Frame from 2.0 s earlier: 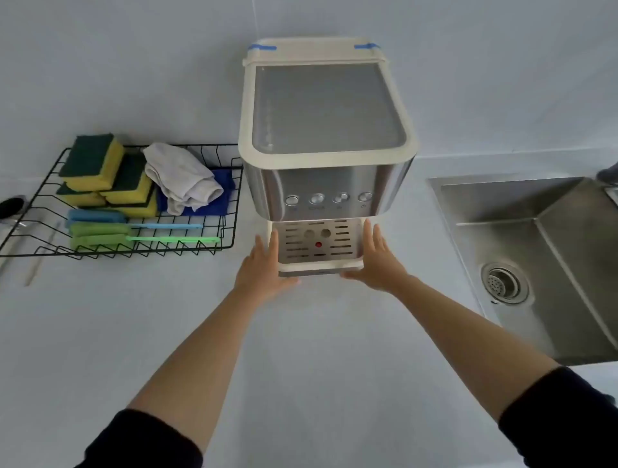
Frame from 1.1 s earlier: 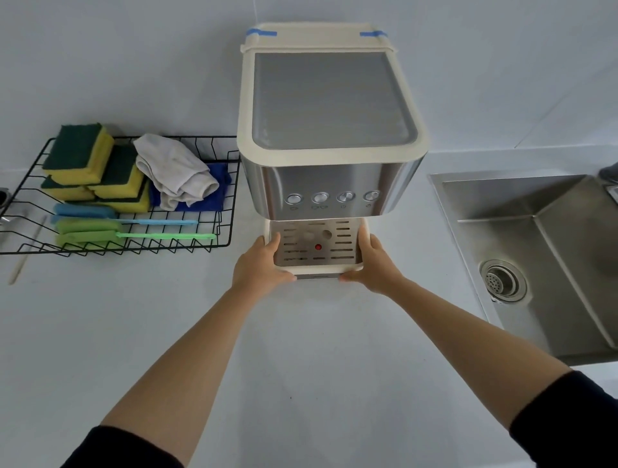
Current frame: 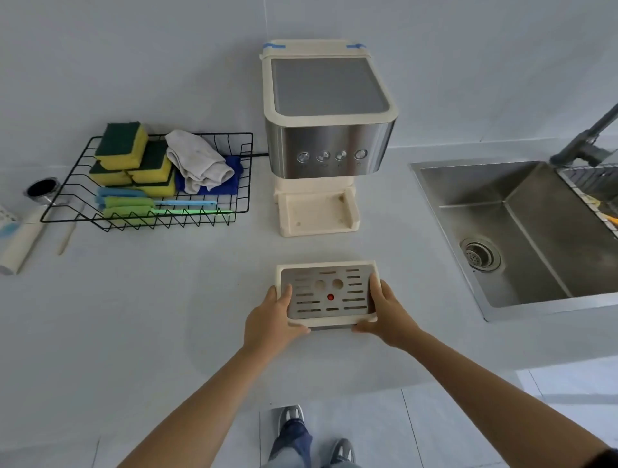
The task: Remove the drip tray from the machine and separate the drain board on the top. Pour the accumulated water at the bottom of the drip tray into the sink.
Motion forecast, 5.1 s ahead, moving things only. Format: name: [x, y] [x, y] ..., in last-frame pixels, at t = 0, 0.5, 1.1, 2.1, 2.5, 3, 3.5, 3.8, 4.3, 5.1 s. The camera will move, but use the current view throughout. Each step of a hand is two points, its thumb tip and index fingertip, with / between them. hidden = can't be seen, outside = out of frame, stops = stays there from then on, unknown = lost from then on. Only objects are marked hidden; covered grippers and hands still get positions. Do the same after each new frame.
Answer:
slotted metal drain board: [328, 292] [330, 299] [330, 299] [334, 289] [381, 257] [408, 243] stops
left hand: [310, 323]/[287, 277] [314, 331]/[289, 286] [329, 323]/[322, 281] [333, 305]/[332, 272] [378, 272]/[375, 246] [411, 255]/[403, 231] [400, 253]/[393, 234] [399, 246]/[387, 218] [366, 259]/[334, 217] [322, 346]/[288, 286]
right hand: [351, 326]/[370, 267] [350, 333]/[371, 275] [340, 315]/[334, 285] [343, 303]/[342, 275] [392, 282]/[388, 253] [423, 260]/[415, 236] [417, 256]/[408, 231] [414, 256]/[416, 214] [384, 275]/[394, 222] [357, 335]/[373, 265]

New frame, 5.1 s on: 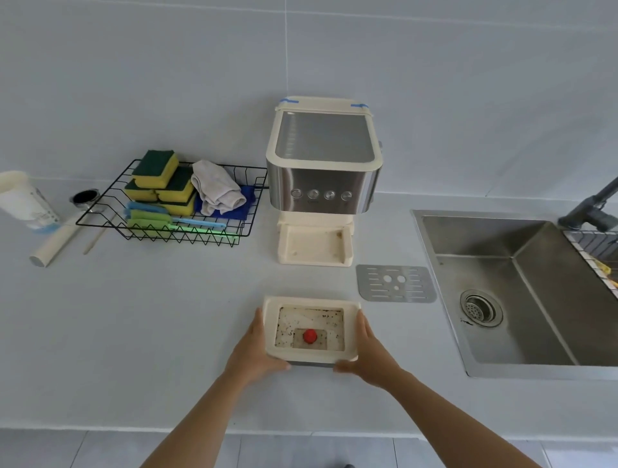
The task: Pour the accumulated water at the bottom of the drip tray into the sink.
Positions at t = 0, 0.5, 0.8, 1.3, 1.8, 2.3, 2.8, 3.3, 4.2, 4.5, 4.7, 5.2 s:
cream plastic drip tray: [310, 331] [341, 310] [390, 291] [498, 262] [552, 250] [551, 246] [544, 246] [538, 264] [545, 284] [585, 238] [553, 296] [564, 250]
left hand: [293, 373]/[272, 310] [322, 344]/[312, 288] [372, 320]/[358, 262] [488, 288]/[468, 242] [548, 270]/[525, 224] [548, 249]/[523, 218] [542, 229]/[496, 226] [537, 233]/[487, 242] [552, 252]/[510, 268] [580, 207]/[543, 233] [551, 261]/[517, 279] [560, 234]/[510, 243]
right hand: [330, 369]/[357, 302] [361, 346]/[388, 284] [409, 329]/[436, 271] [522, 297]/[536, 250] [580, 282]/[576, 246] [579, 270]/[568, 258] [569, 251]/[587, 268] [567, 251]/[571, 277] [588, 271]/[577, 274] outside [600, 283]/[587, 279] [609, 238]/[606, 248]

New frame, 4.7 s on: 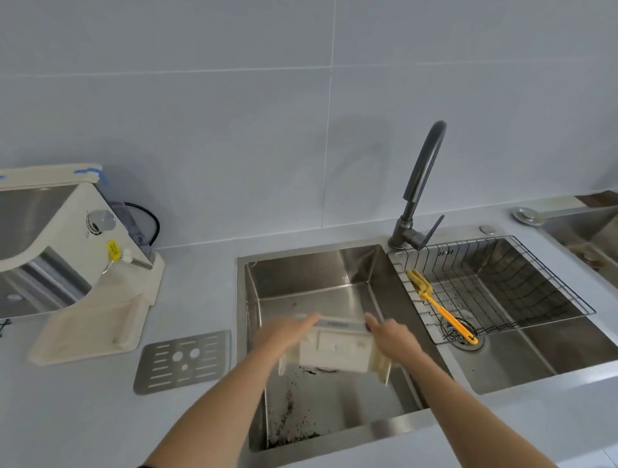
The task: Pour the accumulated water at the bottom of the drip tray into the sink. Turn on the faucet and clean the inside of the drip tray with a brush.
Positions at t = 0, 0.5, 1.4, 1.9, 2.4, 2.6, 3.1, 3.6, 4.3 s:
cream plastic drip tray: [336, 345] [332, 295] [324, 288] [354, 291] [377, 281] [372, 276] [367, 271] stops
left hand: [321, 310]/[307, 331] [312, 283]/[288, 294] [294, 273]/[268, 266] [310, 278]/[313, 292] [333, 269]/[333, 284] [330, 263]/[331, 283] [324, 256]/[323, 271] [323, 260]/[326, 279] [320, 260]/[329, 280]
right hand: [375, 323]/[373, 317] [365, 277]/[373, 284] [363, 286]/[360, 290] [391, 282]/[388, 285] [432, 239]/[427, 247] [442, 219]/[443, 233] [432, 212]/[430, 224] [423, 220]/[435, 229] [421, 226]/[429, 232]

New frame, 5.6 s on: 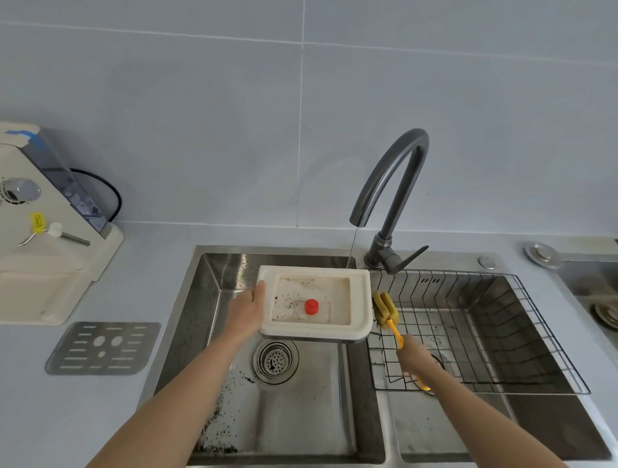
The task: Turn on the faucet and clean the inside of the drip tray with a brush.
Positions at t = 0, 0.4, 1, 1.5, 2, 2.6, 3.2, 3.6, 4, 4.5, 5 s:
cream plastic drip tray: [313, 303] [315, 295] [341, 295] [358, 292] [368, 284] [385, 274] [364, 275] [353, 277] [324, 274] [312, 266] [311, 264]
yellow sponge brush with orange handle: [401, 341] [432, 316] [395, 302] [364, 293] [398, 278] [380, 290] [394, 273] [363, 276] [331, 285] [342, 285] [364, 292]
left hand: [261, 279]/[264, 300] [263, 272]/[267, 300] [288, 269]/[295, 288] [307, 262]/[313, 280] [317, 251]/[321, 262] [332, 247]/[335, 258] [313, 243]/[317, 256] [302, 245]/[307, 258] [280, 238]/[281, 248] [271, 229]/[269, 241] [269, 230]/[267, 243]
right hand: [403, 350]/[400, 353] [436, 341]/[428, 332] [411, 333]/[398, 304] [379, 314]/[367, 286] [416, 301]/[403, 275] [407, 313]/[390, 287] [421, 291]/[400, 270] [392, 287]/[372, 269] [366, 292]/[339, 276] [389, 284]/[348, 267] [408, 295]/[376, 279]

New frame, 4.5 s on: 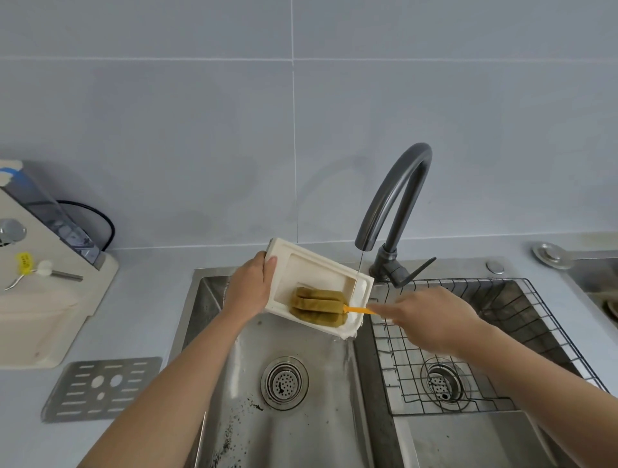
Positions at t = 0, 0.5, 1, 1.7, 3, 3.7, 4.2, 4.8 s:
cream plastic drip tray: [317, 289] [316, 286] [328, 295] [333, 293] [373, 266] [347, 260] [320, 280] [316, 280]
yellow sponge brush with orange handle: [351, 310] [376, 315] [363, 298] [397, 315] [395, 309] [414, 304] [398, 286] [380, 291]
left hand: [271, 254]/[270, 264] [269, 254]/[268, 267] [282, 260]/[281, 271] [291, 261]/[287, 267] [323, 247]/[318, 256] [296, 242]/[300, 255] [268, 256]/[273, 272] [267, 257]/[270, 270]
right hand: [401, 306]/[355, 290] [421, 316]/[386, 300] [397, 308]/[372, 284] [423, 327]/[409, 316] [425, 327]/[397, 303] [447, 316]/[421, 288] [427, 298]/[404, 276] [417, 303]/[389, 281]

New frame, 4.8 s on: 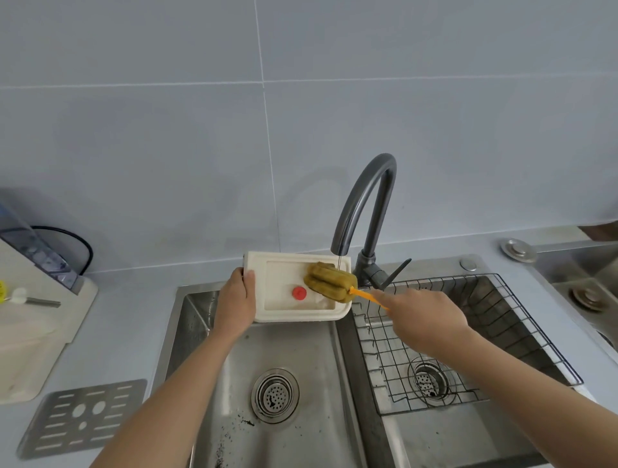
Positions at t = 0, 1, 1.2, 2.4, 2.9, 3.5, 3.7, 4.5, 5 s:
cream plastic drip tray: [298, 288] [300, 274] [300, 279] [318, 288] [321, 290] [320, 295] [313, 294] [316, 300] [315, 290]
yellow sponge brush with orange handle: [357, 292] [385, 331] [397, 326] [397, 355] [397, 364] stops
left hand: [249, 269]/[254, 281] [264, 253]/[252, 246] [254, 255]/[250, 260] [259, 272]/[260, 284] [263, 272]/[265, 287] [260, 275]/[268, 304] [259, 277]/[258, 285] [307, 342]/[279, 292] [298, 327]/[277, 284]
right hand: [393, 302]/[367, 283] [423, 332]/[401, 329] [433, 334]/[410, 327] [396, 370]/[395, 352] [373, 352]/[390, 306] [347, 338]/[360, 266] [341, 335]/[351, 271] [346, 333]/[349, 280] [393, 260]/[408, 260]

